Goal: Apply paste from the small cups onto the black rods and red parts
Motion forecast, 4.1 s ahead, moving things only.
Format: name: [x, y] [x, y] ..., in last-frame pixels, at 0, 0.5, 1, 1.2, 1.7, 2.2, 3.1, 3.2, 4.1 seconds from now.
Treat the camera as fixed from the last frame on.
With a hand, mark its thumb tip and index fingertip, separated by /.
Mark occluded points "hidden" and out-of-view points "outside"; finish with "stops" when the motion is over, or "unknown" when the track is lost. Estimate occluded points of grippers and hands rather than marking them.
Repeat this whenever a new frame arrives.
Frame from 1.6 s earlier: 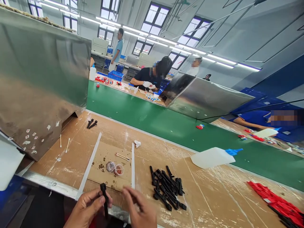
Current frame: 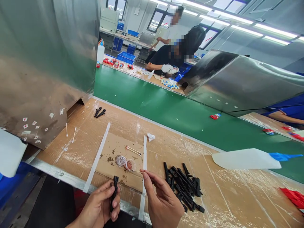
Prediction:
wooden cotton swab: [135, 171] [133, 164] [136, 167] [134, 176] [122, 182] [120, 183] [119, 186] stops
left hand: [115, 185]/[119, 190] [115, 185]/[119, 191] [115, 185]/[119, 191] [114, 185]/[118, 191] [115, 186]/[118, 191] [115, 186]/[116, 191] [114, 188]/[115, 192] [115, 188]/[116, 192] [115, 191]/[114, 195]
right hand: [144, 177]/[144, 172] [137, 168]/[136, 165] [144, 173]/[143, 169] [140, 183]/[141, 178] [128, 187]/[128, 182] [126, 187]/[125, 182] [125, 192]/[120, 188] [125, 194]/[119, 190] [125, 189]/[123, 187]

